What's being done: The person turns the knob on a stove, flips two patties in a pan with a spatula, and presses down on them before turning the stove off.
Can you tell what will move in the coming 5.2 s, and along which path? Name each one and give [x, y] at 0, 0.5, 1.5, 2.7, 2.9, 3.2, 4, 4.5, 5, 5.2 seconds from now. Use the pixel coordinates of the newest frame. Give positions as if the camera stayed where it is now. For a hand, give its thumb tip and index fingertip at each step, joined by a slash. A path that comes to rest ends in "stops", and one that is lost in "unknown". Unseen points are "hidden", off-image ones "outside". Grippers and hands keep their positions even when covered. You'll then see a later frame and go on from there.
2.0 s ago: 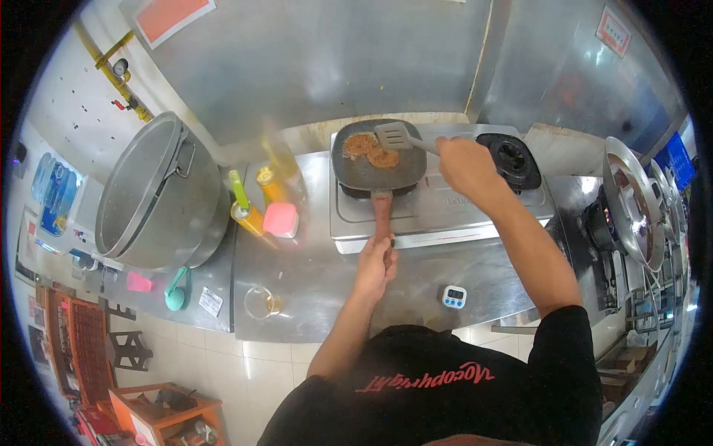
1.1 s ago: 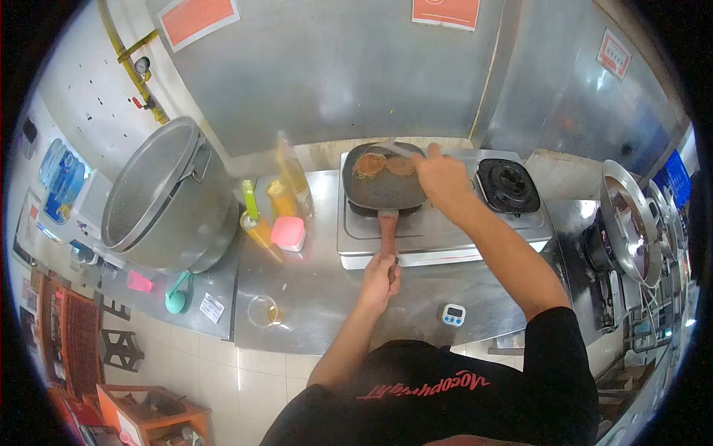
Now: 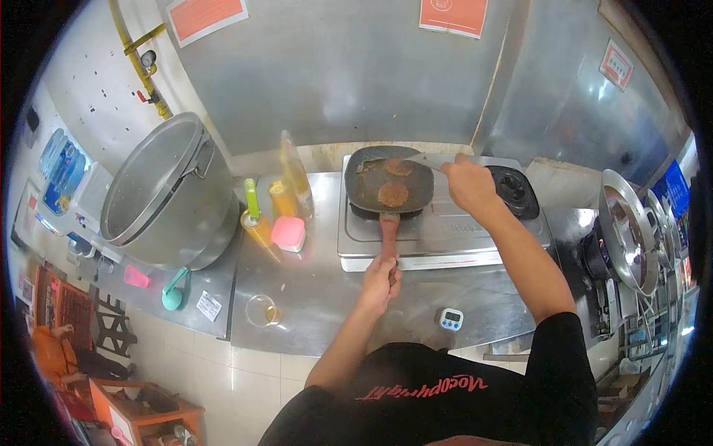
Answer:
gray slotted spatula: [432, 164] [410, 167] [388, 181] [381, 182] [380, 181] [407, 180] [413, 201] stops
round brown patty: [398, 167] [369, 168] stops
right hand: [455, 178]/[446, 171] [437, 180]/[425, 173] [407, 189]/[404, 188] [394, 180]/[401, 182] [397, 179]/[400, 182] [435, 183]/[432, 180] [441, 207]/[440, 207] stops

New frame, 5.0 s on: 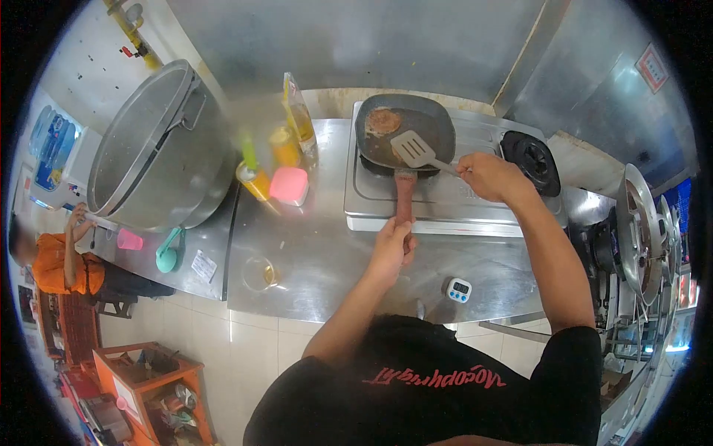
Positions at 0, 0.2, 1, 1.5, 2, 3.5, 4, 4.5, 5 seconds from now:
gray slotted spatula: [436, 163] [437, 163] [464, 141] [460, 147] [479, 153] [447, 148] stops
left hand: [408, 222]/[413, 222] [408, 221]/[414, 222] [386, 225]/[399, 233] [390, 272]/[386, 269] [390, 273]/[387, 269] [389, 276]/[382, 269] stops
right hand: [466, 175]/[463, 172] [467, 176]/[462, 172] [487, 178]/[494, 173] [483, 186]/[484, 188] [493, 188]/[495, 192] [476, 183]/[480, 191] [474, 182]/[475, 189] [469, 185]/[470, 193] [472, 193]/[470, 186]

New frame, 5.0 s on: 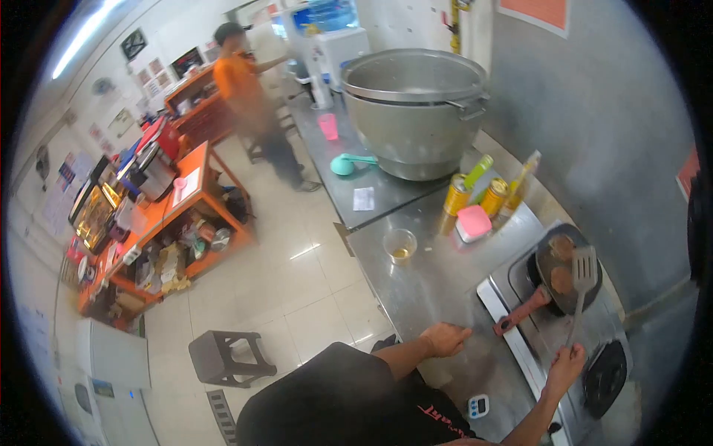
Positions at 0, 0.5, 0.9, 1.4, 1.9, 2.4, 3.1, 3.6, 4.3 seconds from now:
gray slotted spatula: [579, 302] [580, 308] [590, 315] [586, 315] [580, 322] [577, 324] [580, 322] [585, 270] [601, 292]
round brown patty: [561, 248] [561, 248] [561, 248] [561, 248] [561, 248] [561, 248] [561, 248] [563, 251] [579, 277]
right hand: [563, 350]/[567, 344] [564, 349]/[562, 354] [566, 351]/[558, 363] [565, 354]/[556, 366] [560, 356]/[552, 368] [556, 359]/[550, 371] [560, 357]/[554, 366] [585, 300]/[590, 290] [605, 320]/[607, 310]

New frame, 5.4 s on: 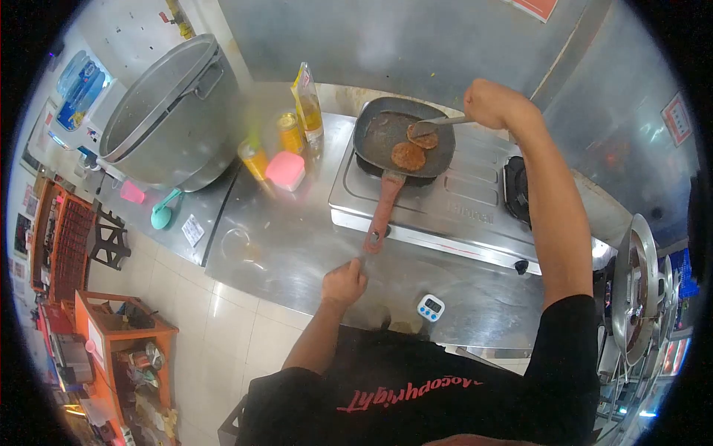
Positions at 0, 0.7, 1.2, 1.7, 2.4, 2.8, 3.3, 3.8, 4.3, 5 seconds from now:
gray slotted spatula: [448, 120] [451, 104] [450, 107] [444, 104] [443, 101] [446, 104] [443, 90] [456, 133] [439, 150] [442, 160]
right hand: [474, 108]/[480, 112] [478, 90]/[480, 91] [468, 88]/[475, 91] [460, 84]/[461, 85] [465, 82]/[468, 84] [466, 85]/[471, 87] [472, 85]/[474, 86] [482, 144]/[477, 136] [465, 173]/[464, 169] [462, 188]/[462, 181]

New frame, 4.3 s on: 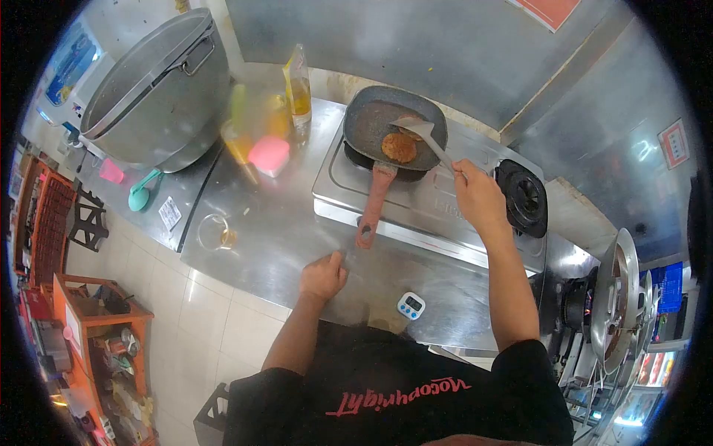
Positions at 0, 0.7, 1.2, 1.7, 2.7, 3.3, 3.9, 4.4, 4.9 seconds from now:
gray slotted spatula: [435, 146] [436, 157] [465, 165] [466, 173] [454, 163] [451, 176] [481, 278] [491, 275] [466, 304]
left hand: [341, 267]/[335, 263] [342, 268]/[336, 262] [343, 266]/[338, 264] [343, 266]/[338, 263] [342, 267]/[338, 263] [343, 267]/[340, 263] [344, 248]/[350, 255] [378, 223]/[396, 242] [371, 227]/[383, 237]
right hand: [460, 173]/[458, 168] [454, 187]/[454, 181] [474, 191]/[471, 193] [465, 205]/[463, 210] [458, 208]/[448, 219] [457, 212]/[445, 227] [466, 290]/[459, 291] [465, 303]/[458, 309] [463, 304]/[458, 306]

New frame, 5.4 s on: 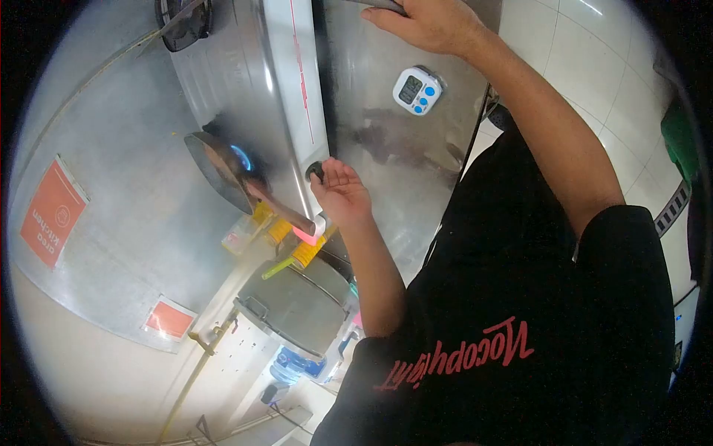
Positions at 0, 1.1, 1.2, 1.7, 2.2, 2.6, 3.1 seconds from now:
gray slotted spatula: [373, 2] [370, 6] outside outside stops

